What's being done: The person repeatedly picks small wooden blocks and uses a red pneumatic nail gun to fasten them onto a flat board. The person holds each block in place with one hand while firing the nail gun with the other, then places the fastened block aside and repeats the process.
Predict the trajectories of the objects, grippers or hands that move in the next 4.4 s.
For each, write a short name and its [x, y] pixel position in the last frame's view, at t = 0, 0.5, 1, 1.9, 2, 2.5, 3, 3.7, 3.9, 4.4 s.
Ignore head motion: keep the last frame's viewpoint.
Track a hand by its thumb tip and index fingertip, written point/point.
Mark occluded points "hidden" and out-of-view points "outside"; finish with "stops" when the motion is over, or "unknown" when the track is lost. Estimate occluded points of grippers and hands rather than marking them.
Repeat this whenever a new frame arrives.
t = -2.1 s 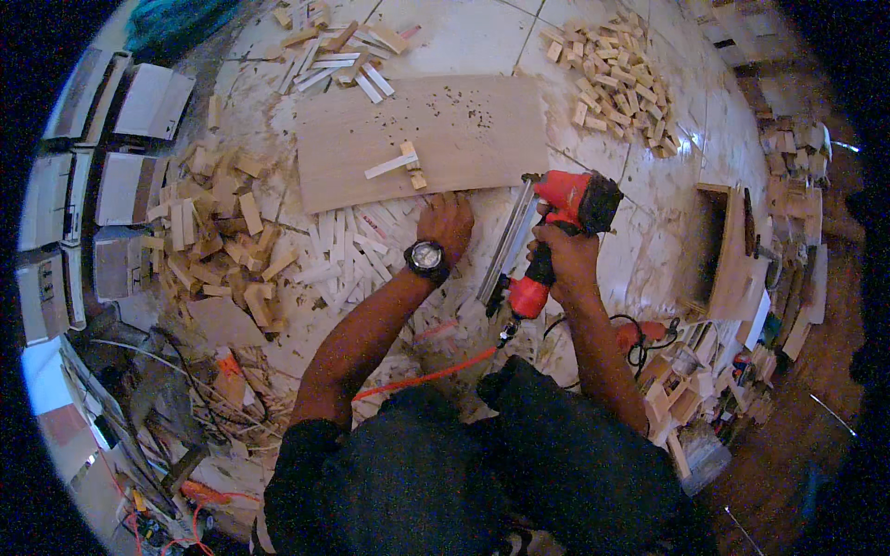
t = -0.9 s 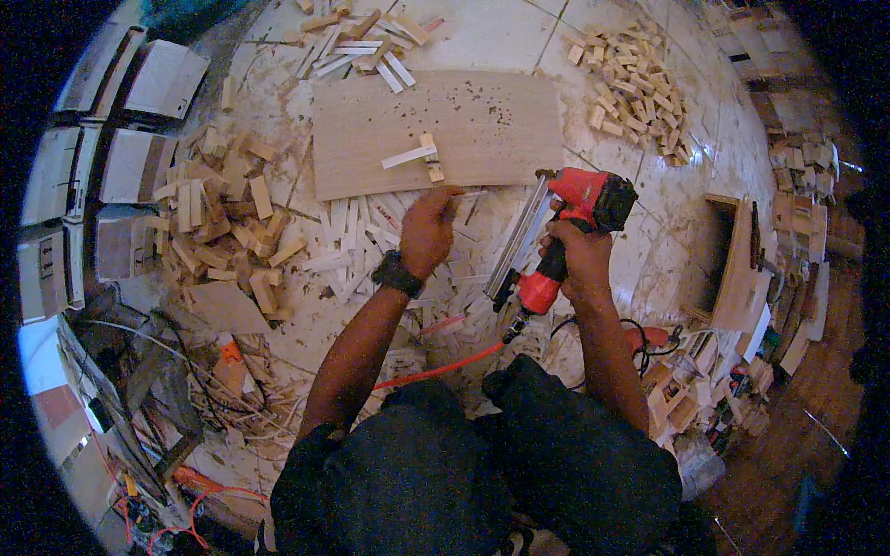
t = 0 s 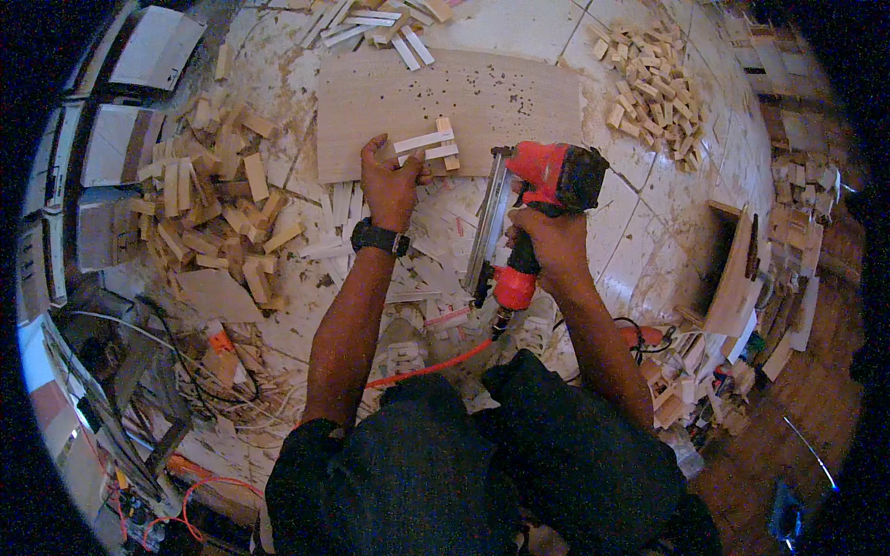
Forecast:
red pneumatic nail gun: [537, 199] [501, 192] [492, 191] [512, 192] [537, 197] [562, 215] [573, 216] [601, 239] [598, 240] [606, 244]
thin white strip: [437, 153] [437, 153] [437, 155] [440, 149] [438, 149] [431, 152] [421, 166] [552, 100] [572, 76] [572, 76]
left hand: [421, 154]/[386, 137] [422, 154]/[388, 134] [426, 155]/[394, 135] [421, 149]/[394, 128] [421, 148]/[398, 129] [421, 151]/[410, 141] [407, 169]/[399, 155] [508, 171]/[508, 149] [476, 203]/[481, 188] [496, 227]/[505, 217]
right hand: [512, 216]/[520, 196] [478, 216]/[486, 195] [470, 210]/[475, 188] [488, 203]/[498, 191] [515, 208]/[525, 191] [540, 221]/[549, 208] [553, 225]/[560, 203] [582, 245]/[592, 225] [579, 245]/[588, 226] [585, 248]/[596, 228]

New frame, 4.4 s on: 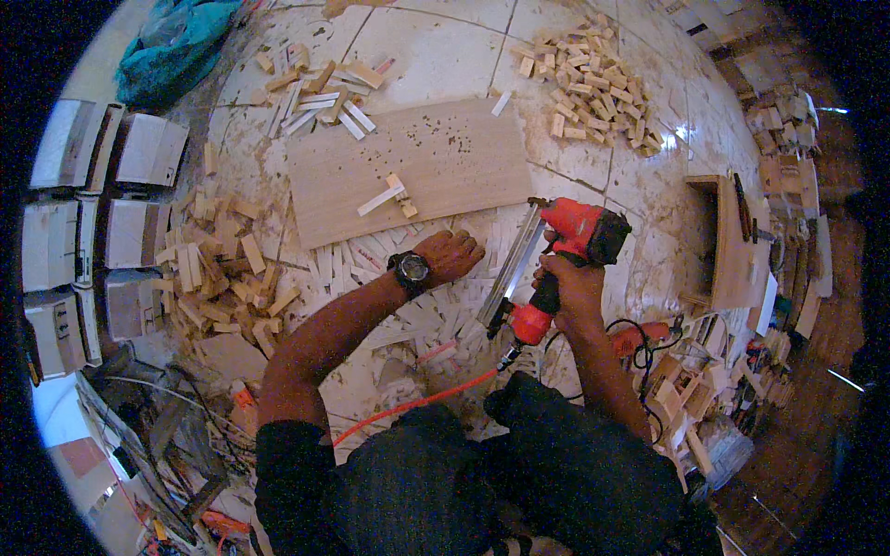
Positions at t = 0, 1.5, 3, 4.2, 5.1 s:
red pneumatic nail gun: [565, 250] [458, 229] [520, 230] [539, 241] [537, 225]
thin white strip: hidden [399, 208] [399, 213] [398, 199] [372, 221]
left hand: [469, 261]/[476, 250] [382, 222]/[346, 197] [383, 225]/[361, 199] [389, 210]/[381, 194] [371, 231]/[363, 213]
right hand: [543, 259]/[552, 238] [441, 254]/[447, 229] [501, 242]/[507, 218] [521, 252]/[526, 233] [520, 234]/[523, 218]

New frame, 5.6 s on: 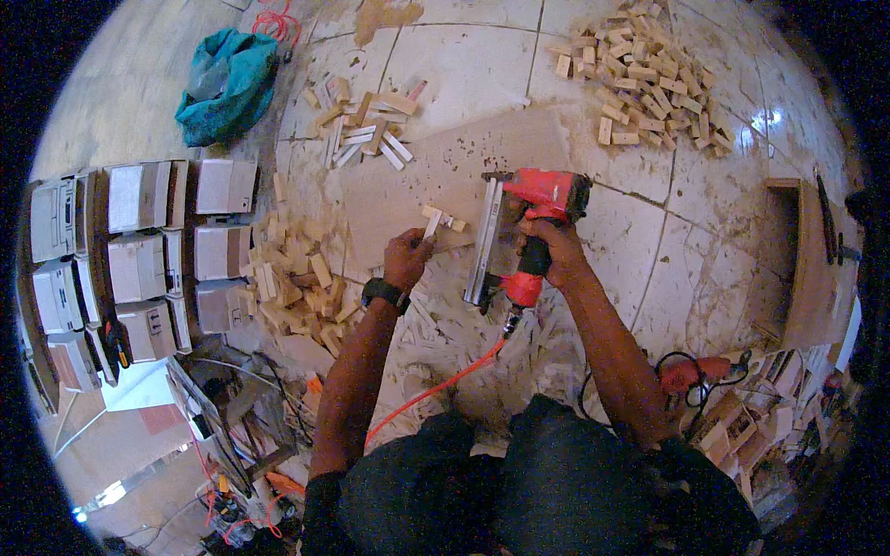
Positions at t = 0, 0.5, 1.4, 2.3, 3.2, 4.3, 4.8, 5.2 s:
red pneumatic nail gun: [534, 217] [520, 199] [524, 201] [569, 230] [573, 250] [562, 294] [567, 300] [572, 301]
small wooden block: [445, 220] [384, 230] [380, 223] [380, 223] [329, 116] hidden hidden hidden
thin white strip: [432, 227] [379, 241] [389, 233] hidden [339, 142] hidden hidden hidden
left hand: [434, 241]/[429, 237] [379, 255]/[386, 254] [434, 270]/[443, 250] [446, 181]/[430, 162] [330, 172]/[294, 177] [464, 233]/[439, 218] [452, 248]/[435, 239] [454, 221]/[442, 220]
right hand: [526, 225]/[522, 210] [518, 198]/[519, 196] [522, 198]/[525, 198] [572, 233]/[571, 232] [577, 251]/[577, 248] [555, 312]/[562, 274] stops

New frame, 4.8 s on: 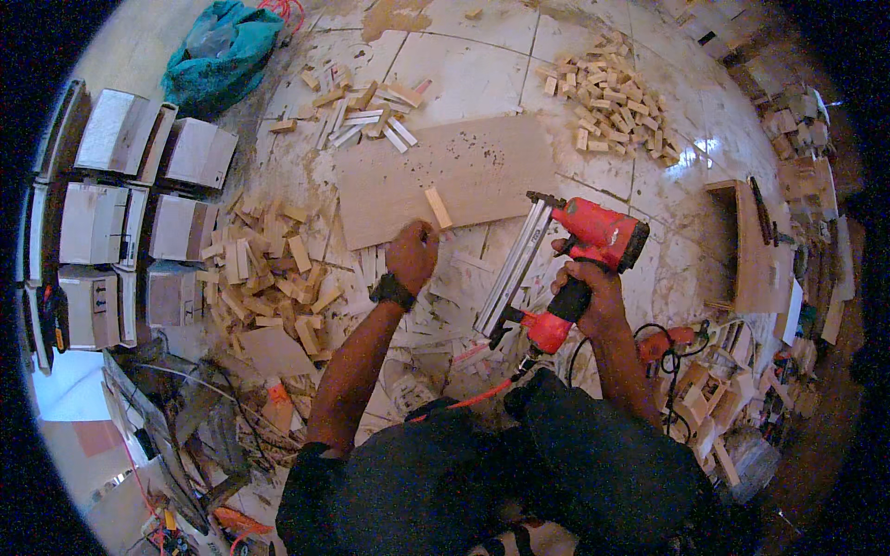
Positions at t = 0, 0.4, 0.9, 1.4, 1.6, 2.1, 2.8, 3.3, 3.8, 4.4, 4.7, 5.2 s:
red pneumatic nail gun: [578, 259] [580, 263] [577, 259] [576, 257] [573, 254] [565, 252] [475, 229] [465, 227] [471, 227] [470, 228] [466, 225] [486, 217]
thin white strip: hidden hidden hidden [475, 273] [478, 273] [455, 249] [433, 211] [435, 211] [436, 211] [436, 212] [436, 209] [440, 206]
left hand: [443, 235]/[424, 227] [444, 210]/[430, 211] [453, 249]/[447, 237] [470, 272]/[467, 266] [466, 271]/[465, 266] [451, 251]/[449, 248] [426, 213]/[424, 213] [432, 212]/[430, 213] [433, 212]/[432, 213] stops
right hand: [573, 266]/[567, 243] [573, 269]/[569, 246] [571, 266]/[567, 243] [572, 267]/[566, 245] [570, 264]/[566, 241] [559, 260]/[554, 236] [460, 250]/[463, 229] [452, 245]/[457, 229] [459, 246]/[462, 229] [460, 245]/[459, 229] [455, 243]/[454, 227] [471, 232]/[475, 221]

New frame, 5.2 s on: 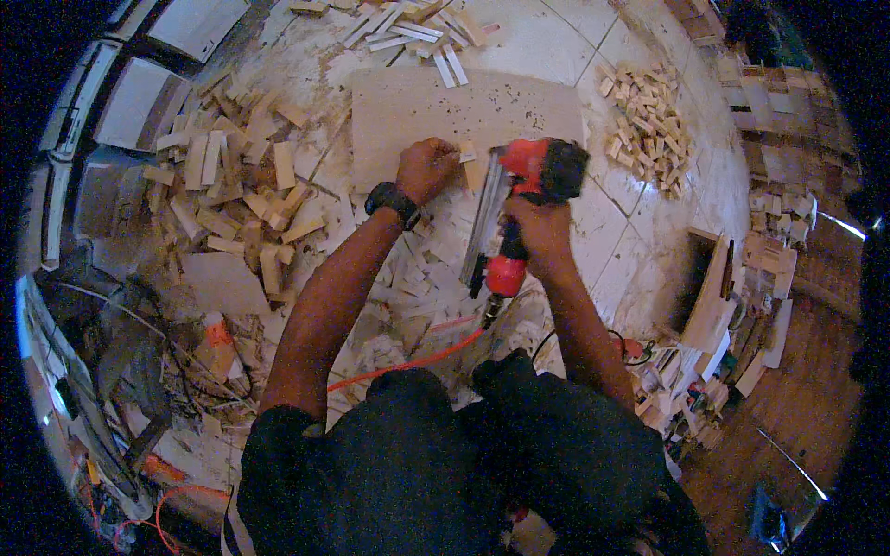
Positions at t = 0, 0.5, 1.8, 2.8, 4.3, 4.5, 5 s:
red pneumatic nail gun: [527, 193] [573, 232] [530, 211] [503, 196] [553, 231] [555, 232] [566, 234]
thin white strip: [462, 157] [444, 148] [444, 148] [444, 148] hidden hidden hidden
small wooden block: hidden hidden hidden hidden hidden [274, 101] [392, 129]
left hand: [455, 158]/[450, 153] [428, 189]/[431, 175] [430, 165]/[406, 132] [432, 161]/[414, 127] [285, 139]/[276, 124] [282, 132]/[280, 111] [385, 130]/[381, 114]
right hand: [506, 203]/[513, 192] [559, 235]/[566, 214] [508, 229]/[514, 204] [482, 214]/[486, 196] [539, 234]/[548, 218] [541, 236]/[549, 219] [553, 235]/[559, 221]

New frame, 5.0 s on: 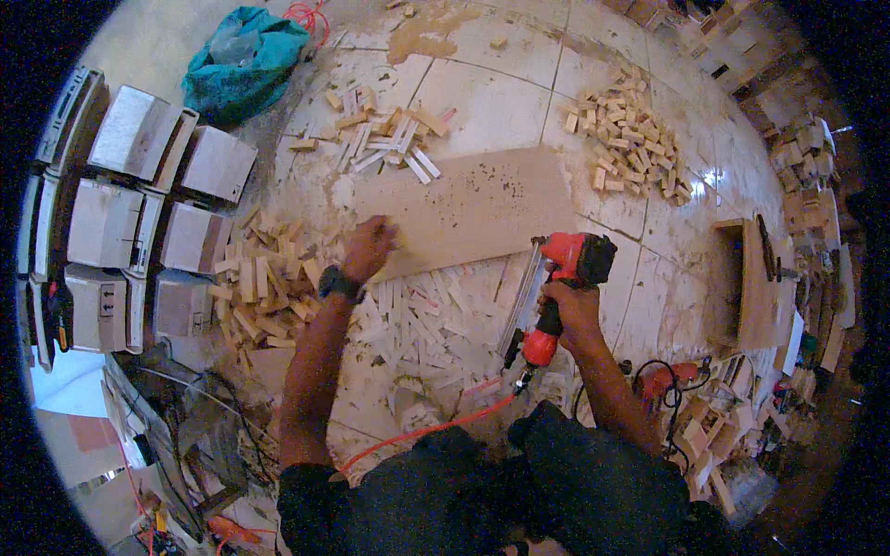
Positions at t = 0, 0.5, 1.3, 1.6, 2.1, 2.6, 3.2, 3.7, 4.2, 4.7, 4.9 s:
red pneumatic nail gun: [559, 281] [566, 284] [563, 282] [550, 277] [514, 265] [489, 264] [482, 261] [543, 267] [553, 278] [543, 277] [525, 277]
small wooden block: [388, 234] [457, 239] stops
thin white strip: hidden hidden [451, 278] [448, 242] [446, 238] stops
left hand: [391, 233]/[386, 220] [438, 240]/[441, 230] [432, 290]/[440, 278] [434, 242]/[436, 239] [434, 242]/[435, 240] [437, 241]/[439, 240] [439, 240]/[439, 239] [438, 236]/[432, 233] [432, 297]/[434, 290] [431, 260]/[427, 254] [433, 256]/[416, 245]
right hand: [545, 286]/[551, 271] [551, 292]/[556, 273] [546, 290]/[551, 270] [533, 289]/[538, 268] [495, 286]/[501, 267] [474, 280]/[480, 262] [469, 277]/[470, 260] [526, 275]/[532, 261] [535, 284]/[541, 268] [522, 289]/[528, 271] [509, 293]/[514, 271]

